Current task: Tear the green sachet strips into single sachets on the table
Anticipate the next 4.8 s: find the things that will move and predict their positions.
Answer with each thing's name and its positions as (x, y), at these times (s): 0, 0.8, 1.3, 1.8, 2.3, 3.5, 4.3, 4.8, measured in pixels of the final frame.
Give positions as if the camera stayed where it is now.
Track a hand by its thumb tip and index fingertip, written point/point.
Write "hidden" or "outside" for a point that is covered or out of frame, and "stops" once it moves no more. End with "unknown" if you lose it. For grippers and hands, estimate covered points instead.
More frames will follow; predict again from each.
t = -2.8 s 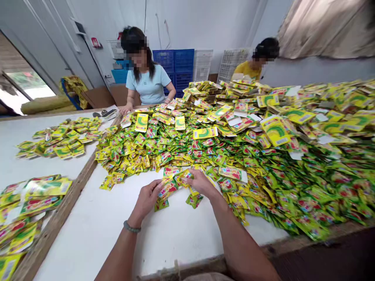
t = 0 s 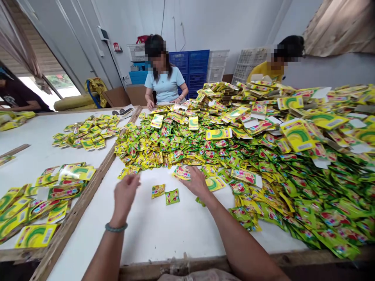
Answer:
small yellow printed box: (182, 173) (158, 193) (162, 200) (144, 190) (160, 202) (164, 199) (165, 199) (162, 201)
green sachet: (172, 197) (176, 183) (172, 191) (148, 176) hidden hidden hidden hidden
yellow sachet: (158, 190) hidden hidden (156, 192) (173, 189) (178, 183) hidden hidden
left hand: (150, 177)/(148, 180) (156, 186)/(158, 185) (163, 193)/(164, 190) (142, 181)/(141, 180) (164, 192)/(162, 190) (168, 193)/(168, 189) (168, 189)/(167, 186) (161, 188)/(160, 185)
right hand: (181, 179)/(184, 168) (175, 182)/(175, 178) (171, 192)/(172, 188) (164, 193)/(157, 186) (175, 184)/(173, 183) (176, 187)/(176, 179) (175, 184)/(173, 180) (168, 191)/(168, 174)

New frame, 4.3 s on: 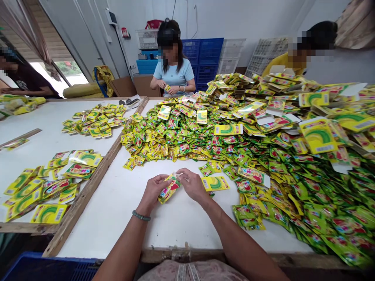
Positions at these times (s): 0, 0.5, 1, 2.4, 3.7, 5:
small yellow printed box: (169, 190) (166, 191) (90, 156) stops
small yellow printed box: (214, 183) (214, 183) (218, 183) (180, 208) (173, 180) (176, 192)
green and yellow sachet bunch: hidden hidden hidden (181, 177) (198, 164) (180, 179)
right hand: (180, 176)/(178, 172) (173, 182)/(174, 166) (203, 163)/(204, 158) (182, 174)/(183, 172) (196, 161)/(197, 161) (179, 178)/(179, 182)

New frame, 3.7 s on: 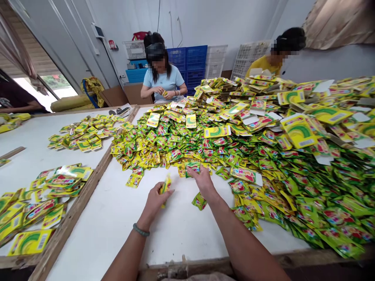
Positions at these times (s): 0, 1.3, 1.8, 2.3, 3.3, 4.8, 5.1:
small yellow printed box: (165, 190) (168, 202) (163, 203) (74, 174) (74, 174) hidden hidden
small yellow printed box: (246, 176) (246, 176) (246, 176) (246, 176) (246, 176) hidden (195, 169)
green and yellow sachet bunch: (189, 169) (172, 187) hidden hidden hidden hidden hidden
green and yellow sachet bunch: hidden hidden hidden hidden (171, 184) (279, 172) (226, 161)
left hand: (173, 190)/(169, 186) (176, 202)/(175, 194) (168, 197)/(169, 192) (135, 169)/(128, 167) (167, 184)/(165, 187) (237, 173)/(240, 174) (192, 174)/(189, 168)
right hand: (187, 167)/(188, 167) (171, 186)/(172, 191) (172, 183)/(167, 185) (191, 176)/(193, 171) (176, 178)/(181, 180) (285, 170)/(282, 171) (226, 157)/(224, 156)

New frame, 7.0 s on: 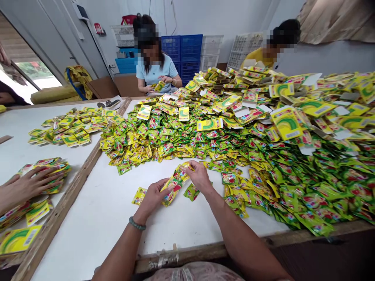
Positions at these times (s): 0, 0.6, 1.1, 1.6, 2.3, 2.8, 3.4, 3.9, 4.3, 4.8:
small yellow printed box: (171, 190) (167, 188) (156, 191) (71, 168) (71, 168) (71, 168) hidden hidden hidden hidden
small yellow printed box: (210, 124) (210, 124) (210, 124) (210, 124) (210, 124) (210, 124) (213, 124) (182, 146) (171, 185) (172, 188)
yellow sachet: (139, 196) (139, 196) (139, 196) (139, 196) (161, 181) (169, 179) (182, 173) (186, 167) (179, 175) hidden
green sachet: hidden (188, 168) (188, 168) (173, 177) (173, 179) (174, 175) (187, 170) (193, 163) (183, 171) (180, 172)
left hand: (174, 187)/(176, 181) (171, 185)/(171, 177) (162, 182)/(162, 178) (106, 180)/(99, 178) (161, 179)/(157, 178) (169, 175)/(168, 174) (205, 132)/(210, 116) (191, 148)/(187, 145) (178, 186)/(174, 182) (181, 191)/(177, 183)
right hand: (182, 167)/(183, 169) (176, 174)/(173, 173) (165, 181)/(163, 170) (176, 179)/(172, 178) (174, 181)/(173, 176) (172, 173)/(174, 173) (186, 173)/(184, 173) (189, 162)/(189, 165) (180, 171)/(182, 174) (176, 173)/(178, 170)

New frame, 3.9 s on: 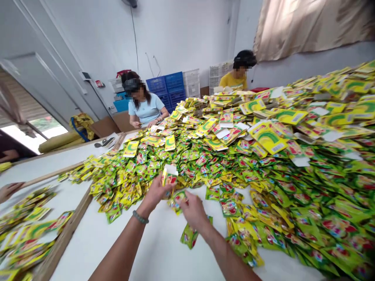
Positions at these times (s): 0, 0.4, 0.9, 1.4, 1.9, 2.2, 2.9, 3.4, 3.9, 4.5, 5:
small yellow printed box: (169, 179) (157, 235) (157, 239) (153, 250) (155, 249) (152, 249) (97, 255) hidden hidden hidden hidden
yellow sachet: (175, 204) (165, 220) hidden hidden hidden hidden hidden hidden hidden hidden hidden
green sachet: (180, 199) (171, 212) (167, 215) (163, 224) hidden hidden hidden hidden hidden hidden hidden
yellow and green sachet bunch: hidden hidden hidden hidden hidden hidden hidden hidden hidden (142, 217) (166, 217)
left hand: (176, 182)/(174, 177) (166, 234)/(164, 227) (169, 241)/(167, 229) (166, 247)/(167, 235) (168, 240)/(166, 232) (166, 239)/(165, 233) (112, 240)/(110, 240) (95, 174)/(93, 171) (123, 178)/(119, 178) (143, 207)/(144, 210) (161, 215)/(161, 211)
right hand: (178, 197)/(180, 200) (169, 210)/(172, 214) (165, 214)/(168, 209) (166, 225)/(170, 221) (165, 219)/(166, 224) (158, 226)/(160, 233) (150, 230)/(149, 226) unknown

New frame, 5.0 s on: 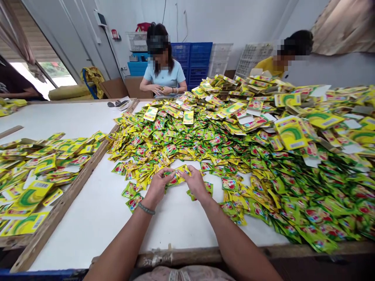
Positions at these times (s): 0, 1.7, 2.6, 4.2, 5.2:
small yellow printed box: hidden (244, 127) (169, 176) (172, 183) hidden
yellow and green sachet bunch: (178, 176) (165, 185) (189, 165) hidden hidden
left hand: (175, 173)/(173, 170) (173, 172)/(171, 173) (170, 179)/(169, 173) (177, 183)/(177, 174) (132, 164)/(130, 163)
right hand: (181, 170)/(182, 172) (238, 119)/(238, 120) (191, 160)/(191, 160) (182, 172)/(180, 172) (164, 172)/(159, 164)

